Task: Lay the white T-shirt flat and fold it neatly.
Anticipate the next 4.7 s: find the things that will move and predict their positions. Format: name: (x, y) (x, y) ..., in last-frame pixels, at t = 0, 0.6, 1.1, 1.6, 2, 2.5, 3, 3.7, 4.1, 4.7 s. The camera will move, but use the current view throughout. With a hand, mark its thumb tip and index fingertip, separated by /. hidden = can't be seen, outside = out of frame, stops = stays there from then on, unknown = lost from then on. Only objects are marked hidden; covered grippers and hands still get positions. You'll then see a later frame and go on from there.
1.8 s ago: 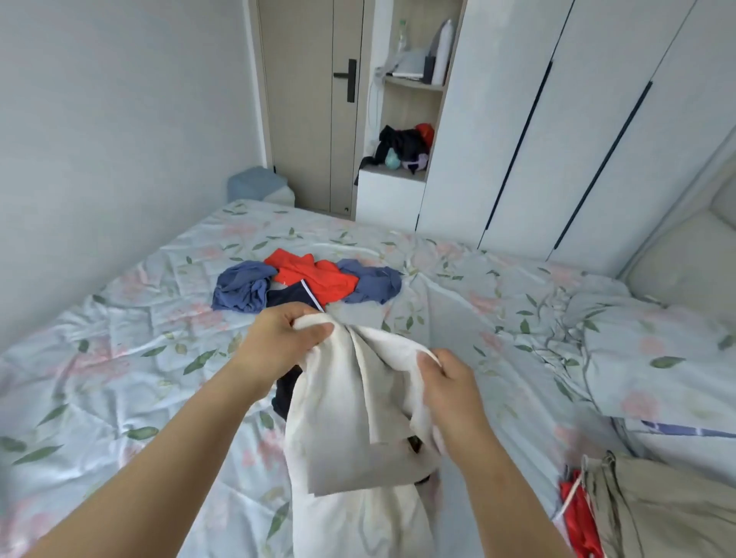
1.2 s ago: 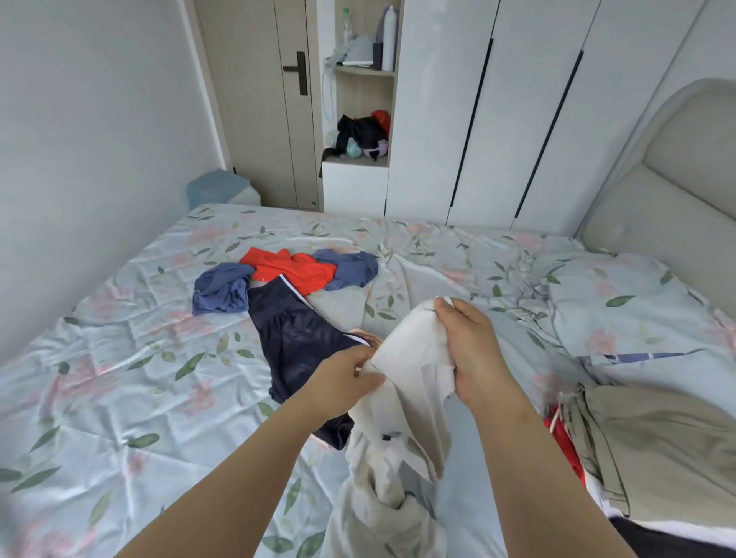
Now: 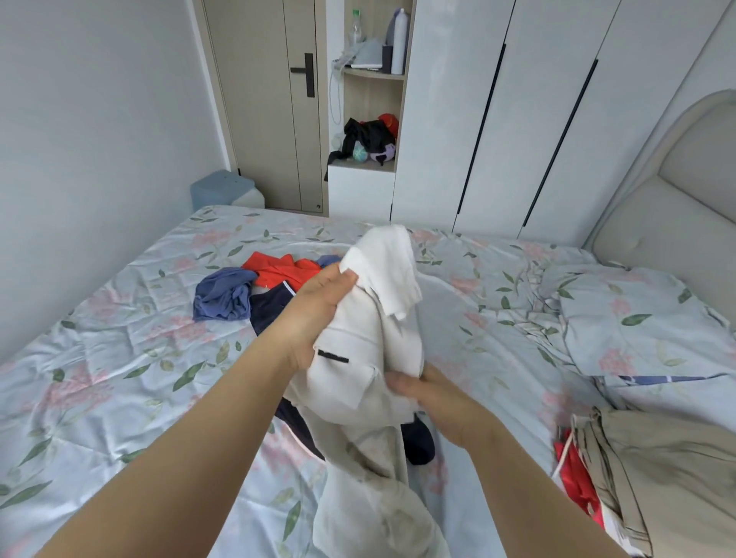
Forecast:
white T-shirt: (362, 385) (340, 366) (386, 417) (361, 432) (385, 448) (365, 420) (370, 437) (397, 423) (380, 441) (245, 486)
left hand: (356, 275)/(370, 272) (314, 249)/(333, 253) (362, 346)/(352, 307) (344, 336)/(355, 338) (355, 353)/(354, 344) (357, 343)/(361, 350) (389, 389)/(386, 347) (426, 447)/(384, 365) (341, 417)/(349, 419) (199, 476)/(245, 393)
right hand: (375, 370)/(374, 346) (337, 457)/(337, 404) (383, 366)/(376, 364) (399, 418)/(412, 433) (402, 356)/(381, 361) (394, 364)/(385, 359) (398, 339)/(387, 339) (420, 343)/(420, 349) (419, 358)/(416, 361) (299, 404)/(321, 395)

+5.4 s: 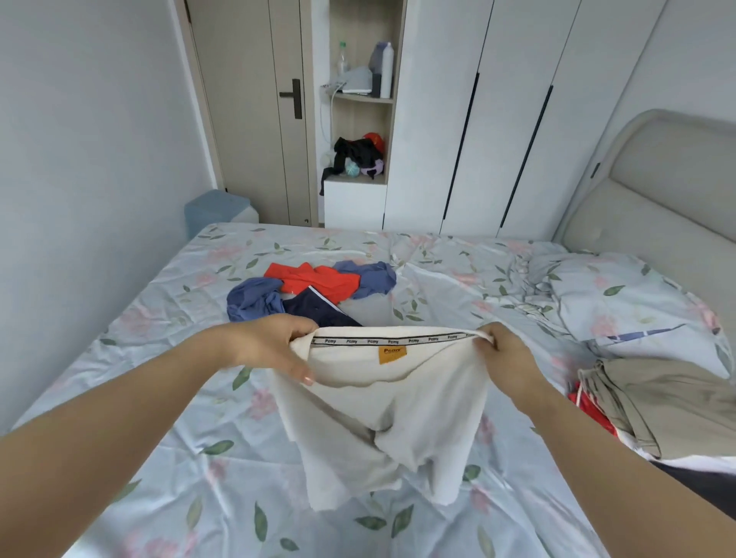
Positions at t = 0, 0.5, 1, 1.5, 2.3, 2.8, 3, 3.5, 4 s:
white T-shirt: (385, 414) (399, 427) (445, 413) (438, 445) (400, 392) (402, 410) (401, 419) (394, 415) (394, 428)
left hand: (310, 380)/(314, 357) (306, 281)/(297, 294) (293, 208)/(273, 221) (319, 245)/(305, 248) (339, 318)/(343, 329) (339, 363)/(341, 365) (317, 377)/(315, 367) (293, 366)/(291, 373) (277, 375)/(267, 390)
right hand: (478, 337)/(473, 340) (532, 366)/(557, 374) (640, 250)/(640, 252) (574, 262)/(563, 261) (470, 342)/(466, 335) (401, 369)/(399, 352) (388, 391)/(386, 370) (386, 396)/(385, 374) (385, 397)/(386, 375)

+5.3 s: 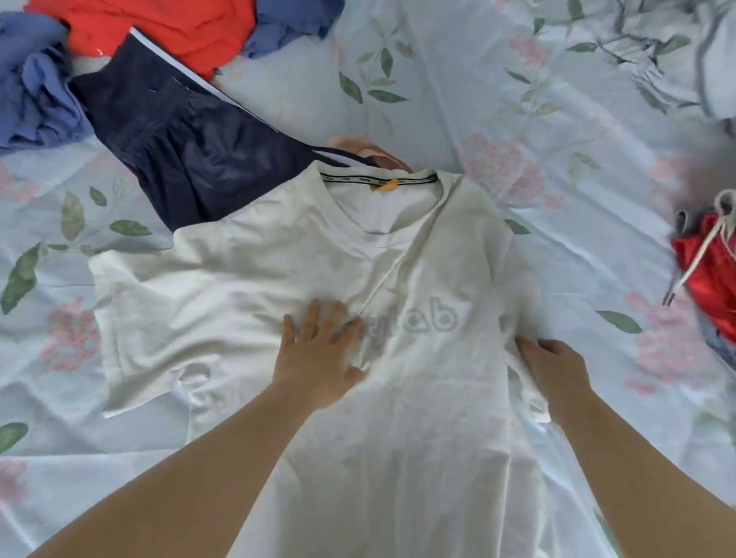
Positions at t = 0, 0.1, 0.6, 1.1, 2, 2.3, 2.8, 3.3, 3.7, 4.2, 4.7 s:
white T-shirt: (374, 385) (373, 386) (378, 384) (382, 375) (369, 343) (374, 347) (371, 387) (385, 408) (396, 428) (382, 409) (384, 406)
left hand: (360, 361)/(357, 310) (359, 364)/(356, 311) (358, 375)/(358, 310) (373, 342)/(360, 308) (455, 303)/(448, 262) (454, 304)/(446, 261) (454, 438)/(455, 384) (411, 508)/(409, 455) outside/(438, 489) outside/(435, 511) outside
right hand: (512, 340)/(516, 352) (533, 341)/(540, 358) (510, 346)/(525, 335) (565, 313)/(569, 317) (567, 297)/(579, 303) (629, 342)/(639, 364) (555, 480)/(574, 488) outside/(504, 540) (559, 550)/(551, 555) outside outside

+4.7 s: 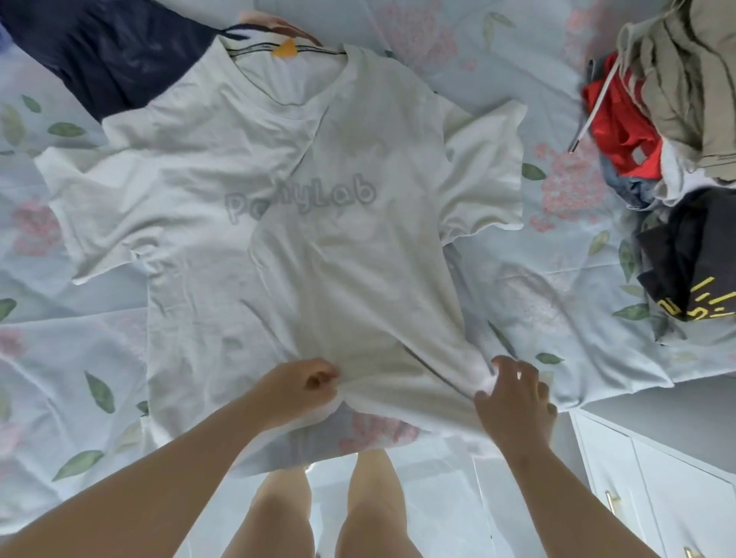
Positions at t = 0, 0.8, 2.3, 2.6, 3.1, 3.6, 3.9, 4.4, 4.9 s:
white T-shirt: (305, 253) (284, 260) (308, 267) (302, 268) (282, 273) (282, 281) (299, 268) (303, 256) (297, 223)
left hand: (333, 387)/(342, 379) (147, 394)/(158, 400) (162, 369)/(131, 365) (138, 372)/(124, 369) (104, 385)/(102, 392) (118, 394)/(105, 396) (153, 357)/(155, 350) (130, 332)/(142, 332) (119, 309)/(140, 306)
right hand: (490, 392)/(495, 360) (300, 362)/(303, 351) (357, 417)/(357, 382) (331, 441)/(324, 397) (339, 418)/(329, 407) (302, 446)/(322, 414) (456, 409)/(475, 377) (444, 341)/(433, 350) (411, 275)/(419, 287)

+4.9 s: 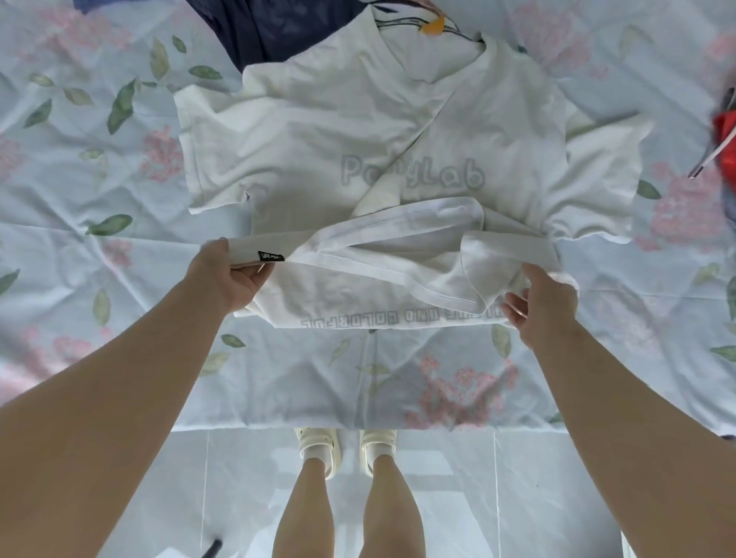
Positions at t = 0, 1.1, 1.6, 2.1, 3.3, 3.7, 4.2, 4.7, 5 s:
white T-shirt: (403, 196) (405, 218) (407, 250) (409, 285) (392, 237) (404, 224) (415, 231) (447, 195) (425, 209)
left hand: (234, 240)/(249, 242) (202, 315)/(206, 306) unknown
right hand: (514, 265)/(520, 279) (607, 360)/(598, 334) unknown

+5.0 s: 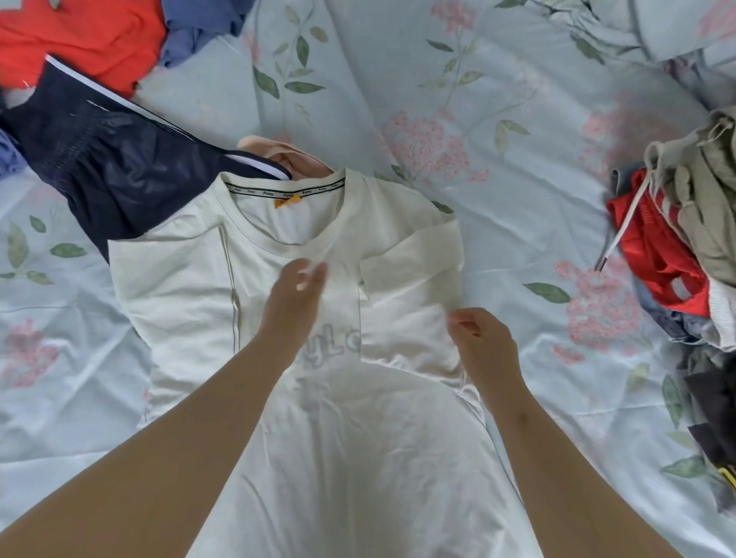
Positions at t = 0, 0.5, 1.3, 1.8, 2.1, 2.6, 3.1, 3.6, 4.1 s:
white T-shirt: (316, 374) (326, 370) (328, 372) (320, 376) (269, 403) (213, 415) (217, 427) (202, 456) (212, 445)
left hand: (321, 262)/(312, 258) (376, 231)/(370, 239) (411, 279)/(412, 272) (396, 266)/(397, 256) (272, 259)/(282, 258) (139, 298)/(144, 281) (206, 400)/(189, 387) (160, 532)/(163, 516) outside
right hand: (450, 322)/(444, 312) (444, 343)/(451, 336) (442, 376)/(453, 374) (425, 398)/(422, 374) (313, 451)/(296, 398) (239, 495)/(236, 476) (227, 547)/outside outside outside

